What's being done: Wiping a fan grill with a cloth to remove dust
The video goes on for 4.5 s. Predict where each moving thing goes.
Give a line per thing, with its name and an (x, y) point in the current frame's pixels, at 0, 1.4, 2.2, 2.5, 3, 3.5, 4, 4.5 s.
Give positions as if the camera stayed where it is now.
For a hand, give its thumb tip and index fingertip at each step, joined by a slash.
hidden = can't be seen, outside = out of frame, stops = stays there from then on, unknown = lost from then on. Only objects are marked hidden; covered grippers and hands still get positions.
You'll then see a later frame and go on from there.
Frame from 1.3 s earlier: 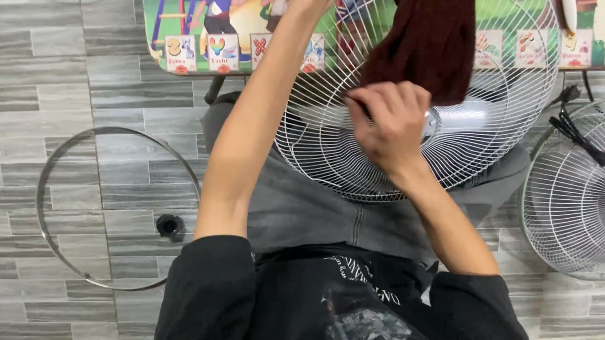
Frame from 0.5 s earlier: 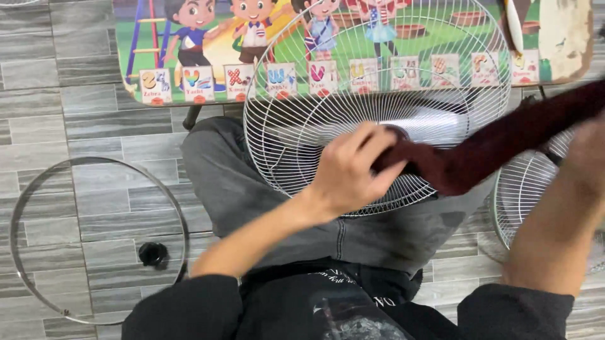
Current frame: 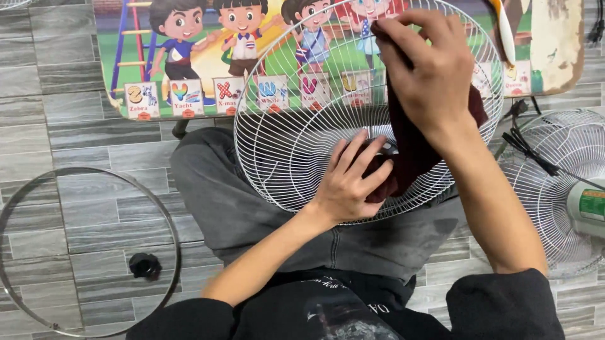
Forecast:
dark maroon cloth: (411, 146) (437, 132) (393, 161) (410, 145) (423, 136) (430, 140) stops
right hand: (384, 39)/(383, 22) (373, 84)/(372, 65) (385, 104)/(383, 92) (373, 58)/(370, 31) (368, 46)/(370, 24) (381, 53)/(381, 26) (388, 58)/(388, 28) (382, 51)/(383, 24)

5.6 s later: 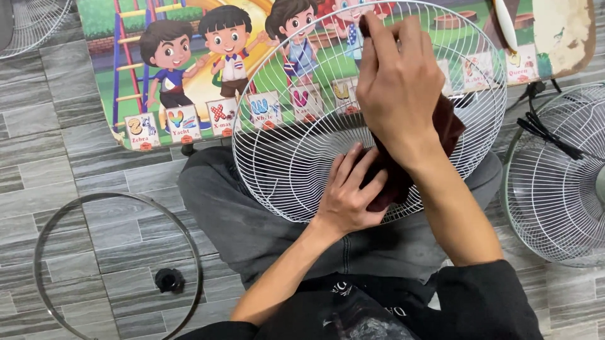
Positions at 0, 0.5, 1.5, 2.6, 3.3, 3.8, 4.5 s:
dark maroon cloth: (430, 137) (434, 143) (398, 149) (399, 156) (396, 151) (415, 137) (424, 151)
left hand: (386, 197)/(385, 170) (386, 197)/(386, 170) (383, 195)/(381, 173) (383, 197)/(382, 173) (388, 195)/(385, 173) (383, 199)/(381, 173) (379, 207)/(378, 181)
right hand: (373, 42)/(370, 17) (376, 63)/(373, 39) (378, 48)/(382, 34) (377, 62)/(380, 56) (367, 42)/(372, 37) (354, 45)/(358, 39) (356, 116)/(354, 89)

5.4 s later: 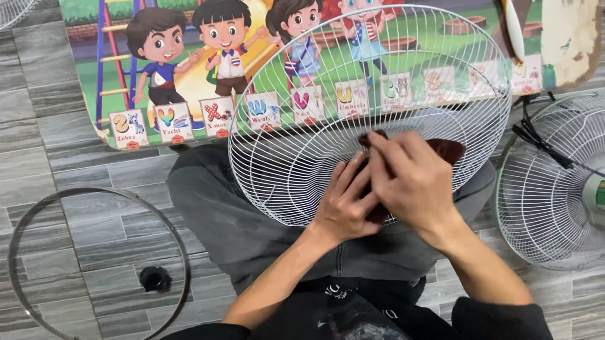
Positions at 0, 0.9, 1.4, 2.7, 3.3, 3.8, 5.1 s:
dark maroon cloth: (430, 159) (408, 162) (413, 171) (428, 160) (432, 164) (432, 160) (406, 164)
left hand: (387, 204)/(387, 181) (382, 208)/(387, 175) (386, 207)/(386, 180) (381, 199)/(380, 176) (377, 200)/(380, 175) (378, 200)/(379, 173) (377, 195)/(376, 174)
right hand: (381, 140)/(376, 123) (379, 98)/(382, 80) (386, 129)/(380, 117) (407, 60)/(415, 45) (396, 102)/(403, 88) (398, 103)/(405, 90) (412, 57)/(417, 39)

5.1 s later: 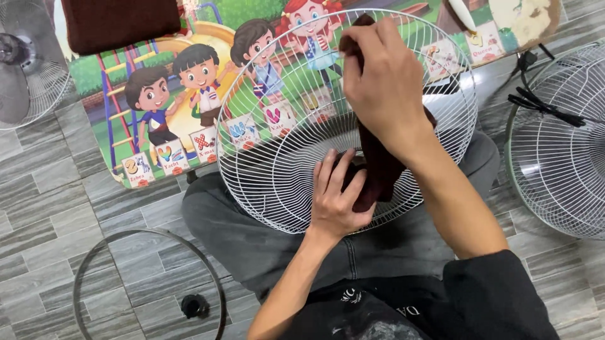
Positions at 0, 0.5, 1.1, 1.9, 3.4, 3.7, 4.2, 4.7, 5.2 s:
dark maroon cloth: (383, 151) (382, 152) (384, 158) (385, 136) (391, 136) (387, 151) (386, 150) (389, 142) (389, 145)
right hand: (354, 58)/(349, 43) (356, 49)/(359, 28) (362, 89)/(368, 76) (365, 27)/(376, 13) (386, 25)/(395, 14) (381, 71)/(390, 58) (377, 63)/(390, 50) (386, 47)/(397, 34) (387, 50)/(396, 35)

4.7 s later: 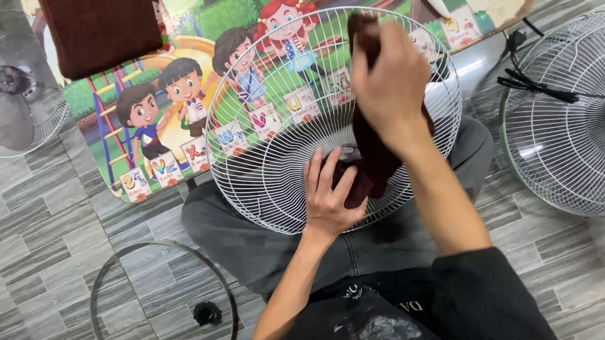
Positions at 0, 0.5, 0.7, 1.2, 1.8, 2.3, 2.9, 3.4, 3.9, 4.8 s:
dark maroon cloth: (376, 142) (377, 144) (378, 147) (374, 155) (378, 150) (381, 144) (386, 139) (381, 151) (377, 161) (379, 160)
right hand: (361, 51)/(368, 37) (362, 54)/(368, 39) (363, 55)/(371, 46) (357, 85)/(363, 75) (366, 63)/(375, 56) (376, 49)/(382, 43) (386, 42)/(396, 35) (369, 65)/(379, 55) (368, 88)/(378, 82) (383, 83)/(391, 75)

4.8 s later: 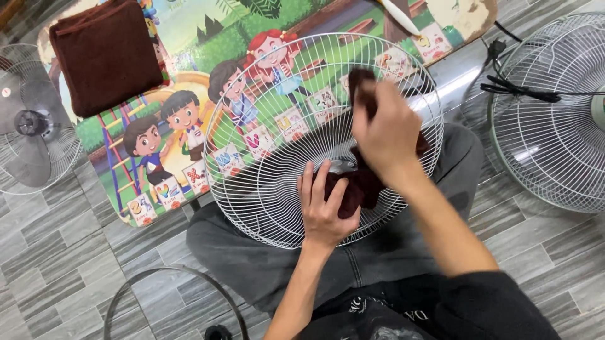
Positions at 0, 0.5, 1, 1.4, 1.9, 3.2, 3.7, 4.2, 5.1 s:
dark maroon cloth: (369, 165) (366, 169) (370, 165) (368, 166) (374, 160) (378, 152) (381, 144) (382, 142) (385, 141)
right hand: (362, 95)/(368, 87) (359, 109)/(366, 103) (361, 93)/(369, 87) (358, 102)/(366, 96) (371, 86)/(375, 73) (375, 68)/(383, 68) (381, 63)/(389, 63) (384, 56)/(390, 54) (391, 51)/(397, 55)

